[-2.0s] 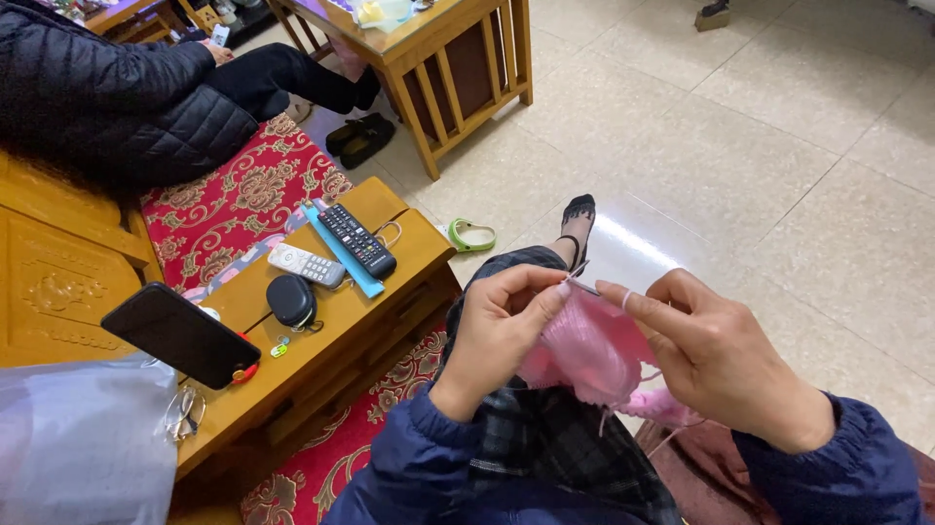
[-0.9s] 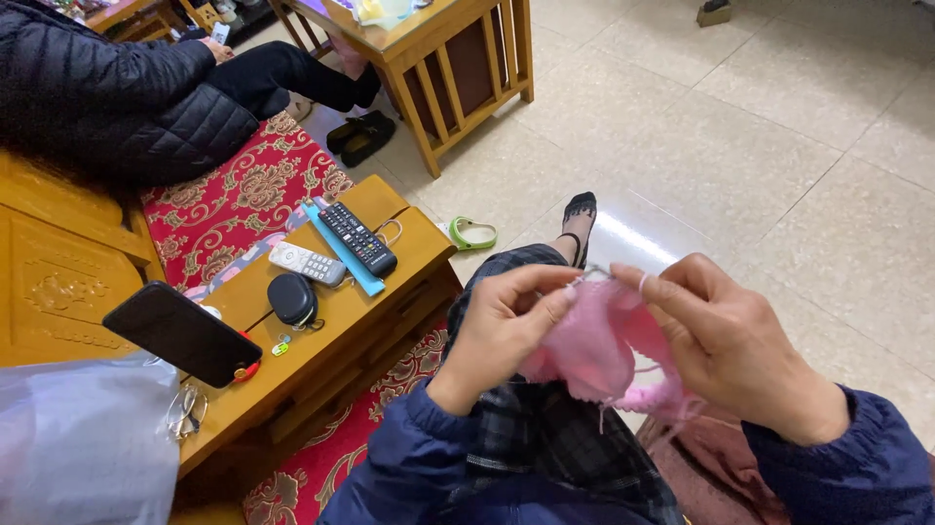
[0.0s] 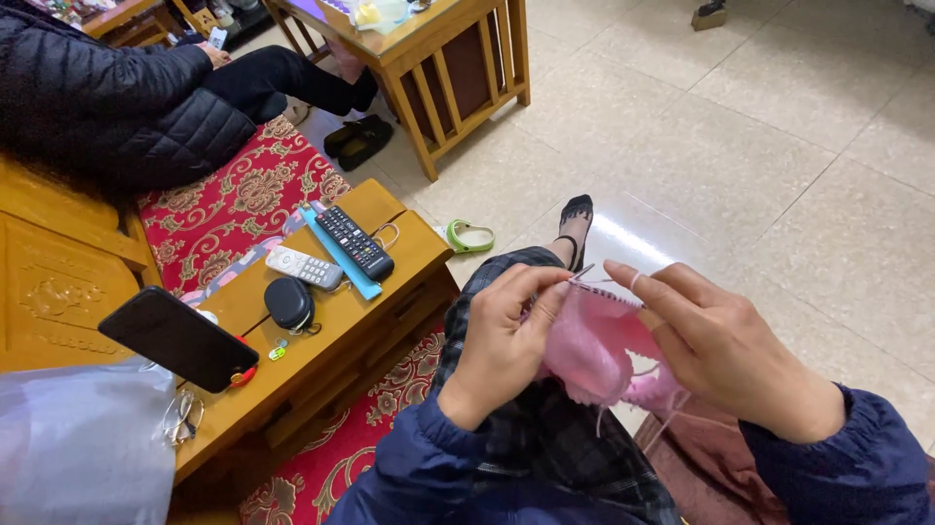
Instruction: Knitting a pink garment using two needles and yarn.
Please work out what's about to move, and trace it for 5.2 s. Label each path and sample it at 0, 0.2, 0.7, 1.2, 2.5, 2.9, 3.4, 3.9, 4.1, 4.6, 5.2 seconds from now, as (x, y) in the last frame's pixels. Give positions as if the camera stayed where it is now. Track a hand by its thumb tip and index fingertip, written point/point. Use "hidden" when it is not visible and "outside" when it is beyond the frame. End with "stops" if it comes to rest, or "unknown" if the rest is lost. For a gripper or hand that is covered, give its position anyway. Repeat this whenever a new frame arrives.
pink knitting on metal needles: (599, 343) (602, 347) (596, 340) (606, 348) (604, 347) (606, 343) (611, 366) (608, 341) (607, 342) (605, 342) (616, 359)
left hand: (565, 286)/(574, 281) (591, 305)/(597, 305) (568, 287)/(573, 281) (572, 291)/(582, 278) (572, 289)/(578, 275) (585, 299)/(598, 281) (609, 325)/(624, 312) (585, 291)/(591, 290) (588, 303)/(599, 287) (584, 290)/(595, 289) (592, 312)/(599, 303)
right hand: (644, 312)/(612, 265) (638, 313)/(604, 286) (643, 318)/(597, 282) (650, 315)/(620, 269) (648, 315)/(616, 271) (653, 307)/(619, 265) (626, 354)/(606, 271) (643, 309)/(613, 262) (646, 307)/(613, 264) (632, 318)/(606, 272) (625, 338)/(618, 255)

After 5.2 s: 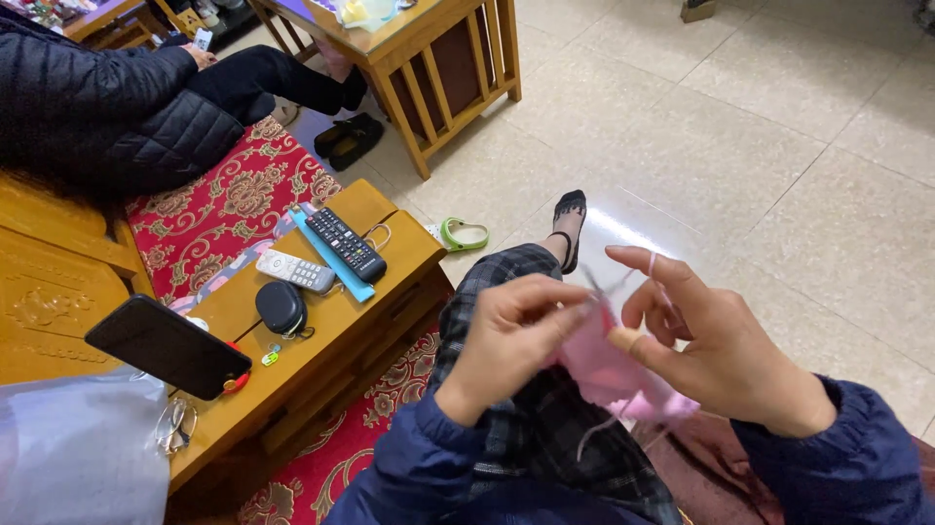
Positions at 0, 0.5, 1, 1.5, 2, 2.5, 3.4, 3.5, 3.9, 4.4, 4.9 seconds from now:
pink knitting on metal needles: (611, 359) (599, 343) (607, 363) (649, 333) (621, 345) (607, 342) (606, 338) (614, 345) (602, 340) stops
left hand: (585, 311)/(592, 302) (562, 275)/(575, 269) (585, 289)/(597, 293) (575, 296)/(582, 276) (600, 293)/(608, 274) (572, 277)/(579, 263) (580, 282)/(590, 273) (602, 304)/(610, 296) (579, 278)/(583, 275) (584, 291)/(589, 267) (580, 290)/(583, 278)
right hand: (619, 337)/(610, 254) (642, 322)/(608, 292) (646, 308)/(637, 317) (712, 255)/(706, 299) (640, 286)/(617, 268) (647, 307)/(669, 323) (669, 307)/(621, 279) (667, 312)/(622, 267) (642, 328)/(614, 282) (641, 328)/(625, 275) (662, 319)/(615, 290)

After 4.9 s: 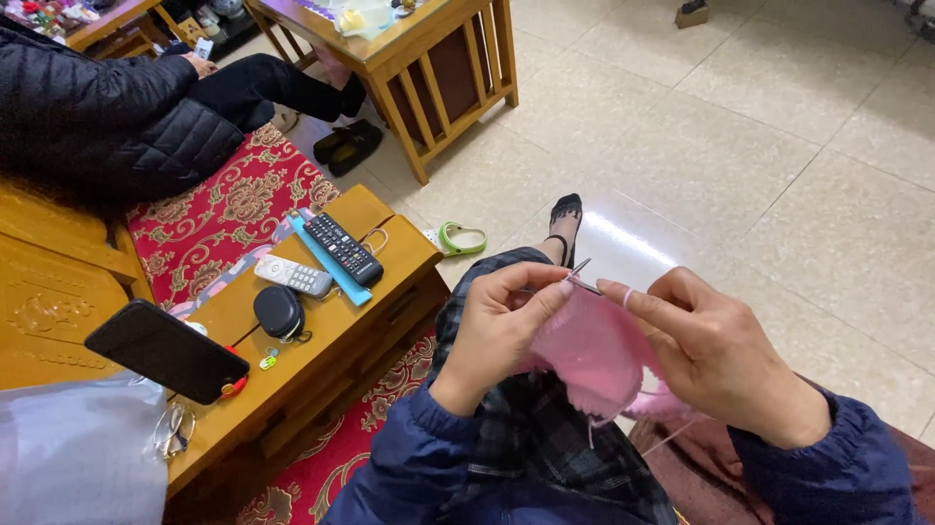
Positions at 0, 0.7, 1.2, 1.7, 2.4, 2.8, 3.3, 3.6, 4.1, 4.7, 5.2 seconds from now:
pink knitting on metal needles: (593, 344) (600, 345) (606, 356) (618, 381) (605, 336) (595, 338) (596, 336) (586, 329) (575, 320) (598, 342) (577, 317)
left hand: (570, 290)/(574, 278) (571, 291)/(578, 282) (578, 296)/(584, 278) (625, 339)/(635, 330) (572, 294)/(584, 275) (571, 287)/(575, 280) (561, 282)/(569, 271) (566, 287)/(572, 287) (530, 257)/(539, 244) (583, 295)/(591, 280) (550, 259)/(554, 247)
right hand: (651, 319)/(604, 290) (650, 305)/(615, 268) (684, 308)/(626, 286) (639, 367)/(608, 288) (648, 297)/(614, 259) (631, 311)/(602, 261) (644, 290)/(604, 264) (612, 295)/(578, 273) (613, 263)/(570, 248) (601, 313)/(577, 233) (617, 296)/(599, 237)

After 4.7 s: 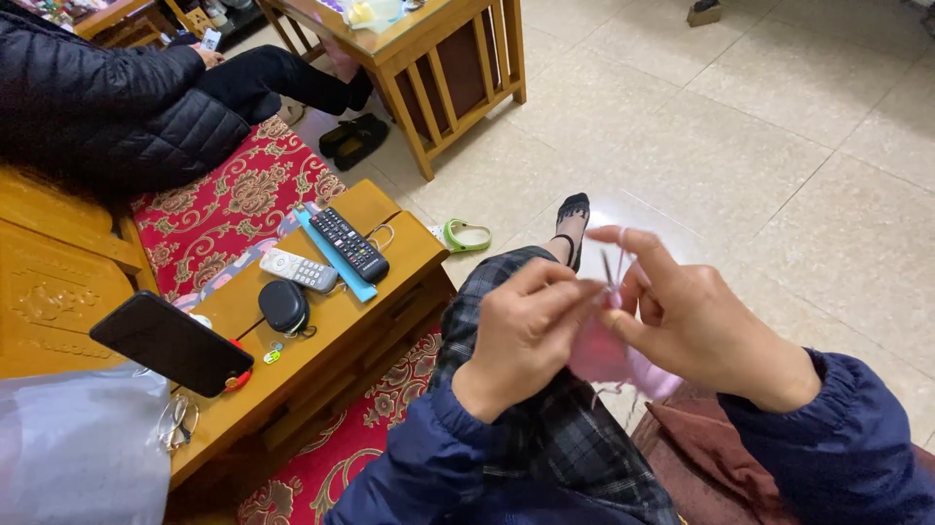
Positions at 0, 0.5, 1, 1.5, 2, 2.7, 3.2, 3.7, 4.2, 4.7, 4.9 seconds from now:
pink knitting on metal needles: (609, 347) (589, 321) (620, 358) (609, 330) (594, 330) (606, 332) (587, 331) (613, 350) (607, 331) (587, 329) (589, 331)
left hand: (595, 299)/(605, 284) (563, 261)/(567, 250) (611, 308)/(622, 294) (593, 293)/(605, 280) (576, 279)/(579, 271) (599, 295)/(607, 287) (563, 268)/(568, 257) (588, 292)/(594, 269) (588, 296)/(596, 283) (562, 272)/(563, 263) (549, 272)/(567, 260)
right hand: (612, 317)/(590, 236) (629, 301)/(613, 240) (633, 330)/(608, 245) (649, 295)/(608, 251) (635, 304)/(604, 261) (640, 297)/(624, 277) (653, 302)/(600, 270) (633, 335)/(609, 251) (640, 295)/(606, 252) (639, 306)/(595, 273) (648, 308)/(598, 275)

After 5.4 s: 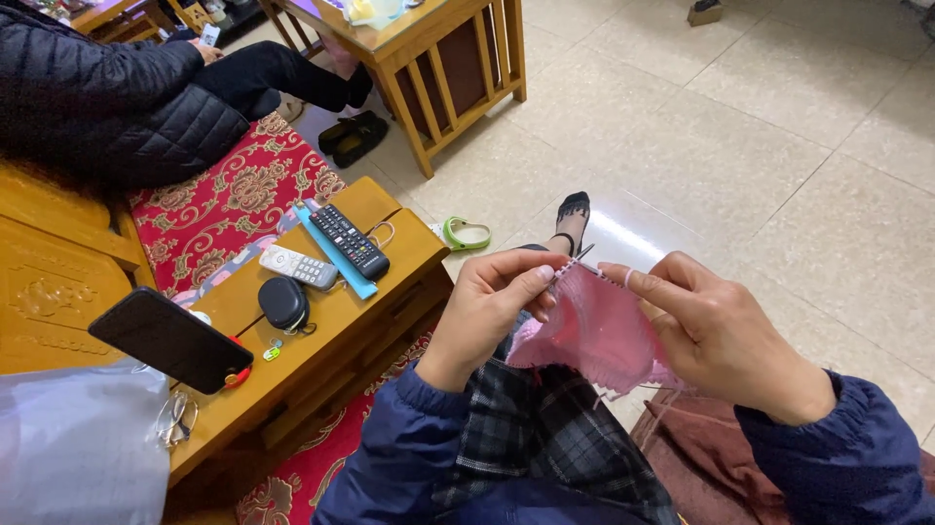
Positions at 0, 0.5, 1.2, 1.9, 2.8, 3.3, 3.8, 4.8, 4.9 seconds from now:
pink knitting on metal needles: (595, 330) (601, 330) (596, 334) (604, 334) (609, 335) (609, 337) (627, 344) (642, 339) (643, 340)
left hand: (551, 272)/(569, 260) (562, 279)/(569, 270) (569, 269)/(572, 272) (567, 273)/(577, 268) (570, 274)/(585, 267) (589, 289)/(598, 274) (611, 285)/(620, 269) (593, 273)/(614, 259) (595, 274)/(616, 258)
right hand: (654, 308)/(605, 273) (657, 305)/(608, 272) (648, 308)/(600, 275) (643, 307)/(618, 248) (650, 306)/(615, 263) (646, 307)/(624, 242) (660, 310)/(632, 247) (690, 303)/(657, 265) (692, 303)/(658, 265)

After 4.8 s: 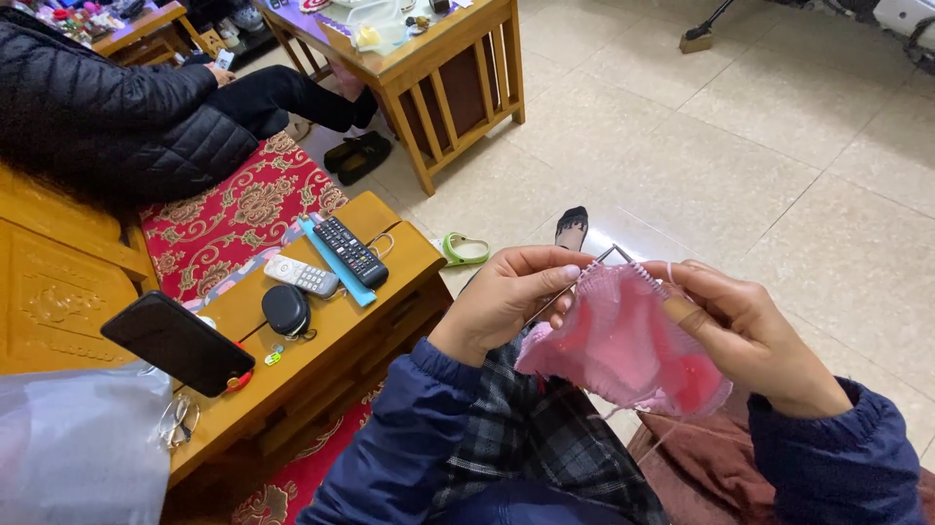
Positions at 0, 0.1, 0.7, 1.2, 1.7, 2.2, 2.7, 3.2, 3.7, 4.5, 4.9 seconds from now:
pink knitting on metal needles: (621, 338) (622, 339) (630, 349) (629, 363) (632, 362) (634, 359) (634, 359) (634, 359) (634, 364) (628, 372) (617, 364)
left hand: (575, 276)/(595, 264) (577, 277)/(596, 263) (589, 280)/(605, 273) (597, 306)/(625, 295) (594, 297)/(625, 287) (583, 304)/(628, 285) (584, 307)/(628, 286) (582, 306)/(628, 286) (606, 306)/(630, 296) (602, 325)/(620, 313) (592, 297)/(603, 290)
right hand: (665, 304)/(636, 270) (667, 304)/(636, 270) (665, 314)/(631, 285) (665, 319)/(624, 261) (667, 319)/(624, 273) (671, 316)/(628, 272) (672, 316)/(628, 272) (671, 317)/(628, 272) (668, 322)/(622, 275) (660, 327)/(613, 284) (650, 337)/(613, 293)

